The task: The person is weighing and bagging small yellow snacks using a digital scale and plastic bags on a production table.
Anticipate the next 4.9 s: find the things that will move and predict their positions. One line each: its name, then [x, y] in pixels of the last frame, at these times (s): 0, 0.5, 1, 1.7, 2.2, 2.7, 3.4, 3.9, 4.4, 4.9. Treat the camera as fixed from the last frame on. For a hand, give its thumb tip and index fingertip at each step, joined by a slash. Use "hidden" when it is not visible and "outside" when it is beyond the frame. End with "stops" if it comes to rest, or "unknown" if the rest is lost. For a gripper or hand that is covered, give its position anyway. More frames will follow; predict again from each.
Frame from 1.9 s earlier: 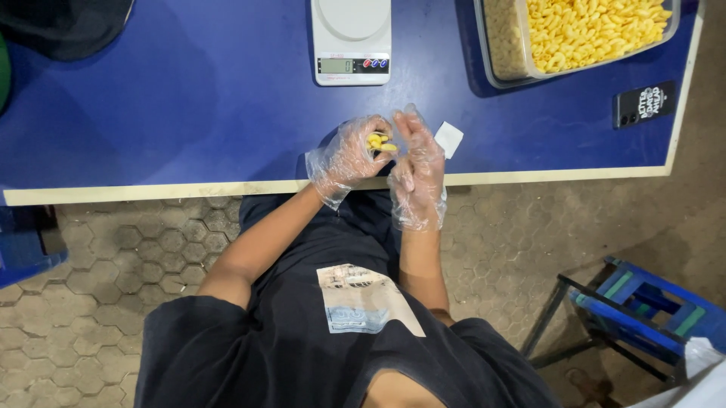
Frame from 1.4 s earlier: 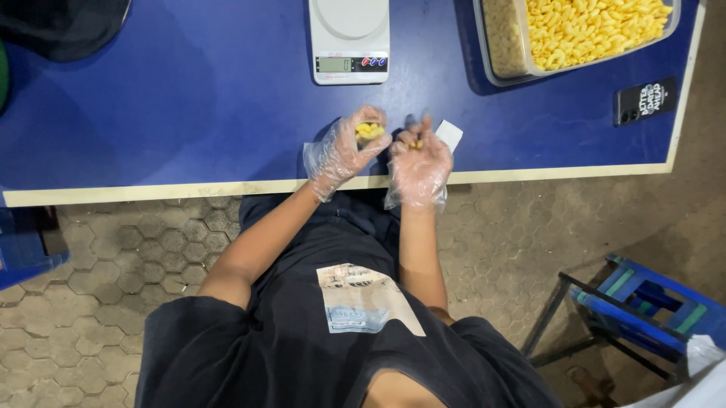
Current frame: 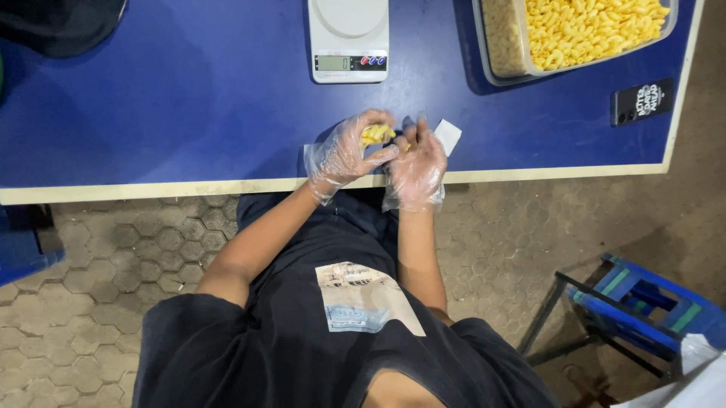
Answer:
clear plastic bag of yellow snacks: [375, 135] [377, 141] [376, 139] [384, 149] [383, 142] [381, 143] [377, 143] [377, 143] [359, 130] [368, 128]
left hand: [399, 147]/[392, 129] [403, 146]/[391, 136] [399, 149]/[388, 136] [407, 158]/[400, 145] [405, 149]/[399, 134] [399, 151]/[396, 138] [400, 156]/[391, 138] [400, 156]/[395, 134] [383, 130]/[372, 125] [389, 130]/[379, 115]
right hand: [427, 134]/[418, 119] [426, 146]/[437, 114] [389, 164]/[391, 123] [408, 135]/[395, 134] [429, 135]/[420, 123] [412, 143]/[396, 124] [405, 129]/[385, 117] [397, 131]/[386, 109] [406, 94]/[413, 73] [406, 122]/[401, 120]

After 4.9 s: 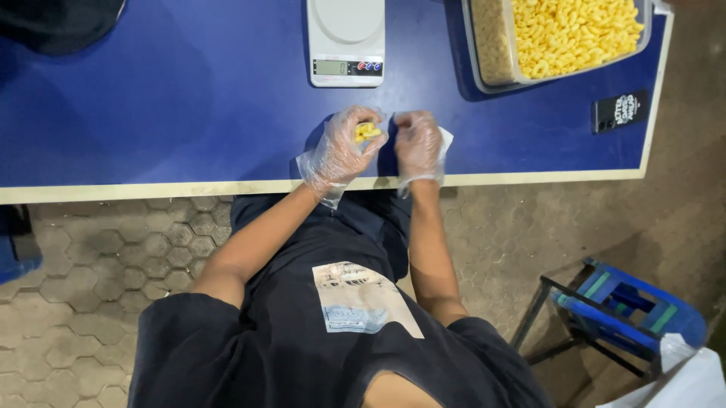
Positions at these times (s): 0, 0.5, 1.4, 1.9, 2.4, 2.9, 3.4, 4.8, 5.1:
clear plastic bag of yellow snacks: [366, 133] [381, 155] [363, 78] [352, 32] [371, 11] [371, 11] [371, 11] [399, 124] [396, 128]
left hand: [386, 136]/[377, 121] [398, 166]/[400, 136] [385, 194]/[401, 146] [416, 71]/outside [416, 79]/outside [263, 150]/[202, 118] [258, 146]/[209, 115] [431, 128]/[433, 90] [432, 130]/[436, 93]
right hand: [400, 129]/[396, 127] [383, 166]/[388, 161] [359, 213]/[374, 184] [404, 197]/[409, 168] [423, 210]/[421, 194] [405, 134]/[399, 129] [412, 24]/[432, 12] [525, 28]/[514, 30] [588, 7]/[593, 3]

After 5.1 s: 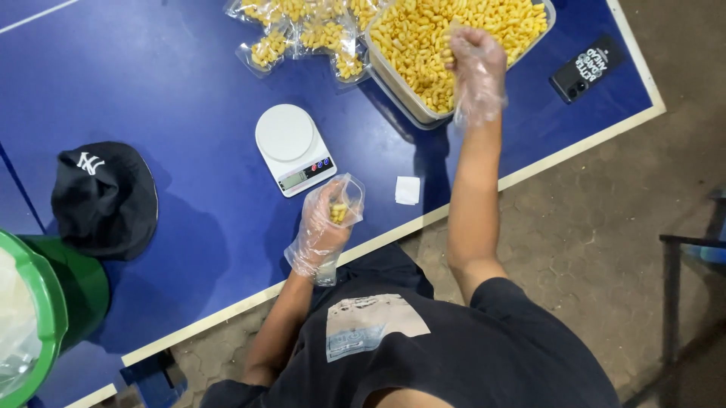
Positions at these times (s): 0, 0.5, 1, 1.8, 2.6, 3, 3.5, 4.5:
clear plastic bag of yellow snacks: [340, 210] [330, 234] [334, 239] [323, 237] [317, 228] [286, 171] [301, 117] [281, 134]
small bunch of yellow snacks: [451, 57] [366, 191] [350, 218] [343, 214] hidden hidden hidden hidden
left hand: [361, 203]/[349, 177] [360, 238]/[333, 202] [361, 247]/[334, 218] [348, 241]/[323, 218] [341, 238]/[309, 211] [308, 174]/[279, 160] [327, 137]/[289, 92] [299, 203]/[236, 173]
right hand: [451, 41]/[453, 36] [368, 178]/[373, 174] [343, 211]/[352, 202] [341, 215]/[349, 208] [340, 214]/[337, 207] [363, 214]/[362, 204] [382, 212]/[381, 203] [344, 156]/[344, 147]

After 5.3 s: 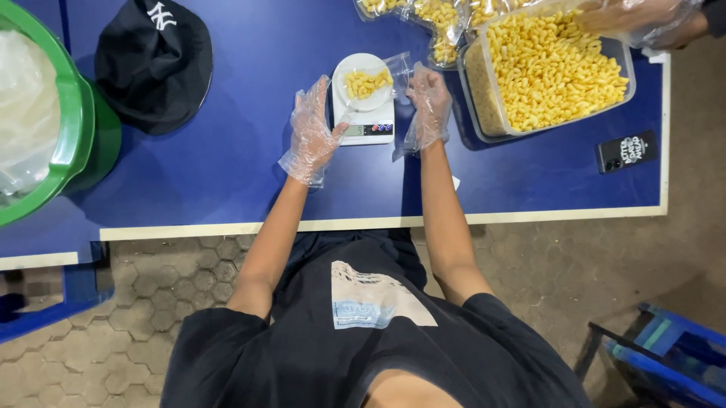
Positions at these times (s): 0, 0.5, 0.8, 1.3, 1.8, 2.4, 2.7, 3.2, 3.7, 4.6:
clear plastic bag of yellow snacks: [370, 83] [367, 157] [369, 206] [378, 211] [374, 198] [352, 176] [391, 76] hidden hidden hidden
left hand: [350, 120]/[325, 78] [364, 168]/[342, 119] [384, 187]/[380, 182] [396, 193]/[395, 182] [392, 219]/[383, 200] [369, 199]/[358, 169] [412, 97]/[394, 68] [425, 102]/[414, 75] [232, 129]/[187, 83] [23, 64]/[12, 63]
right hand: [414, 73]/[417, 70] [380, 159]/[386, 154] [381, 184]/[382, 174] [399, 193]/[408, 201] [392, 185]/[401, 193] [406, 165]/[401, 171] [412, 153]/[406, 167] [415, 152]/[408, 161] [406, 149]/[401, 155] [400, 142]/[395, 151]

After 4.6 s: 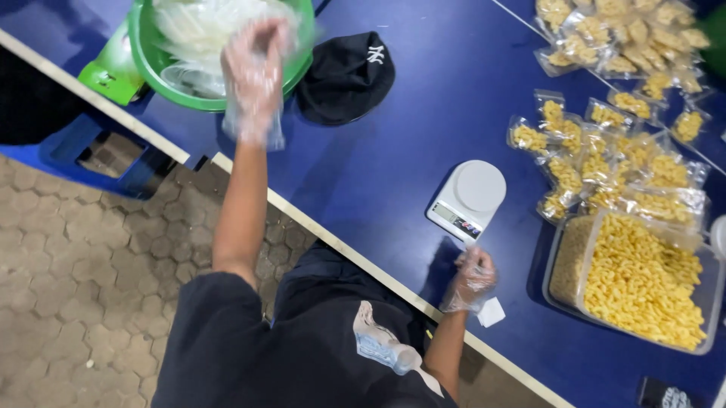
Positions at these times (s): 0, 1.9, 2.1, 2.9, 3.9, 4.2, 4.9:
empty clear plastic bag: [284, 40] [429, 273] [446, 278] [451, 282] [449, 279] [456, 263] [452, 276]
handful of yellow snacks: hidden hidden hidden hidden [644, 283] [558, 277] [482, 289]
left hand: [296, 30]/[289, 26] [439, 279]/[463, 267] [459, 291]/[462, 278] [460, 291]/[465, 280] [444, 255]/[461, 268] [469, 276]/[467, 258] [464, 299]/[464, 278]
right hand: [476, 244]/[468, 248] [433, 285]/[441, 275] [576, 301]/[577, 280] [610, 266]/[606, 277] [670, 287]/[665, 277] [577, 270]/[575, 255] [483, 275]/[478, 273]

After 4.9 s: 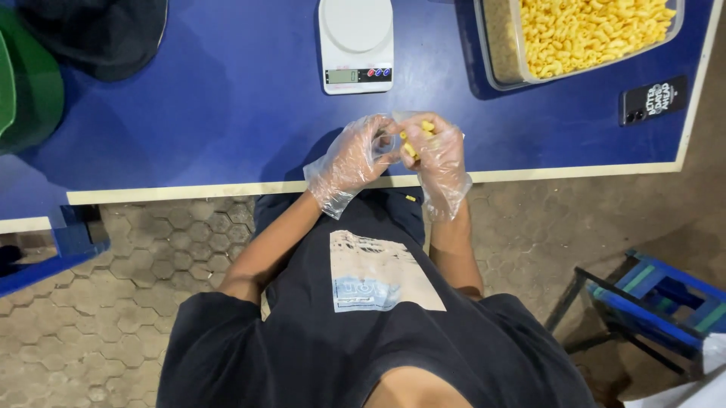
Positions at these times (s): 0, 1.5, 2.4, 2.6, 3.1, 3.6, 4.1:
empty clear plastic bag: [382, 143] [372, 139] [368, 144] [369, 143] [345, 142] [347, 144] [284, 155]
handful of yellow snacks: [415, 138] [408, 149] [392, 155] [399, 154] [404, 152] [397, 150] hidden
left hand: [407, 158]/[395, 135] [392, 152]/[380, 128] [390, 159]/[373, 142] [390, 159]/[373, 144] [375, 149]/[358, 133] [375, 151]/[358, 141] [316, 157]/[301, 134]
right hand: [408, 123]/[404, 123] [413, 129]/[391, 134] [376, 159]/[378, 113] [372, 155]/[371, 115] [400, 136]/[378, 136] [374, 150]/[364, 138] [389, 136]/[389, 163]

